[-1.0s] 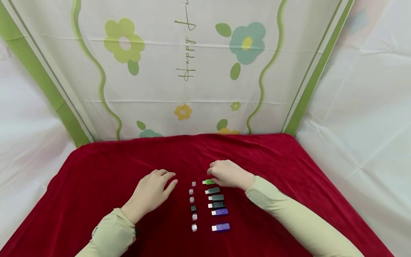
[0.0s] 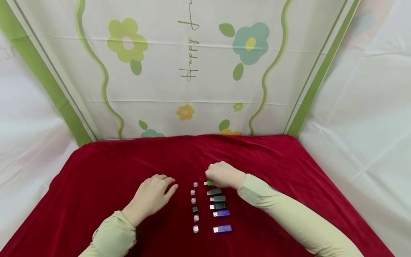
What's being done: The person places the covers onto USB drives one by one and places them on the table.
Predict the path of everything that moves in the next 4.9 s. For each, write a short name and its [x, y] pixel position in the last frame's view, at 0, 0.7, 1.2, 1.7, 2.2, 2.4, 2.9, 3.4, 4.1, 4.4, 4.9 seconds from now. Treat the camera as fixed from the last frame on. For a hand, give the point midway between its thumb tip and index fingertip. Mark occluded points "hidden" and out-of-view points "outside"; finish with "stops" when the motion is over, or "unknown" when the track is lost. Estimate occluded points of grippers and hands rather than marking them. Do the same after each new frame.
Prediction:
green USB drive: [210, 183] [209, 183] [210, 176] [210, 176] [211, 175] stops
left hand: [174, 187] [174, 188] [179, 185] [187, 182] [191, 181] [194, 180] [197, 185] [198, 186] [197, 186] [196, 186] [192, 184]

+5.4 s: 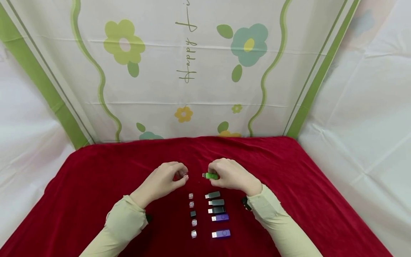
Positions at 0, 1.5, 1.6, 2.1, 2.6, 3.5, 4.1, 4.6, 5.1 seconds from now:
green USB drive: [211, 176] [205, 178] [205, 178] [205, 177] [204, 179] [203, 181] stops
clear USB cap: [184, 173] [189, 179] [189, 178] [189, 179] [191, 180] stops
left hand: [187, 179] [190, 182] [190, 182] [190, 183] [192, 184] stops
right hand: [213, 180] [206, 183] [206, 183] [206, 183] [205, 184] stops

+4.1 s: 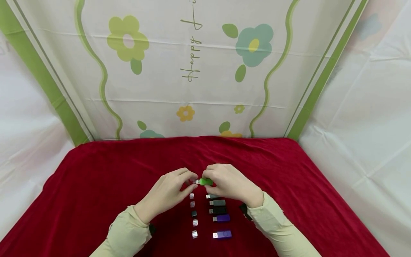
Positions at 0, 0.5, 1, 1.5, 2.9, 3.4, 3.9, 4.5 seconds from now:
green USB drive: [205, 182] [204, 182] [204, 180] [203, 180] [201, 180] [201, 180] [207, 175] [211, 173]
clear USB cap: [195, 182] [196, 183] [195, 181] [194, 180] [195, 180] [196, 180] [203, 176] [207, 173]
right hand: [207, 186] [206, 186] [206, 185] [205, 185] [204, 184] [203, 184] [211, 179] [213, 178]

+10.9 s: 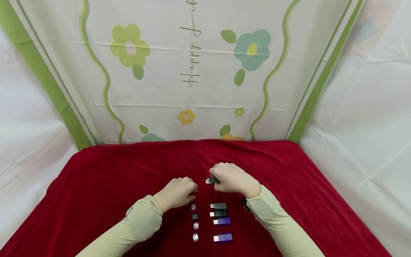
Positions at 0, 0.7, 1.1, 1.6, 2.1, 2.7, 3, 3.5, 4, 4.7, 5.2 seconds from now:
left hand: [192, 199] [193, 200] [192, 202] [192, 200] [191, 187] [186, 181] [186, 186] [190, 180] [191, 182] [194, 184] [195, 184]
right hand: [219, 184] [219, 184] [220, 186] [220, 185] [220, 184] [221, 184] [221, 184] [220, 184] [216, 184] [210, 184] [209, 184]

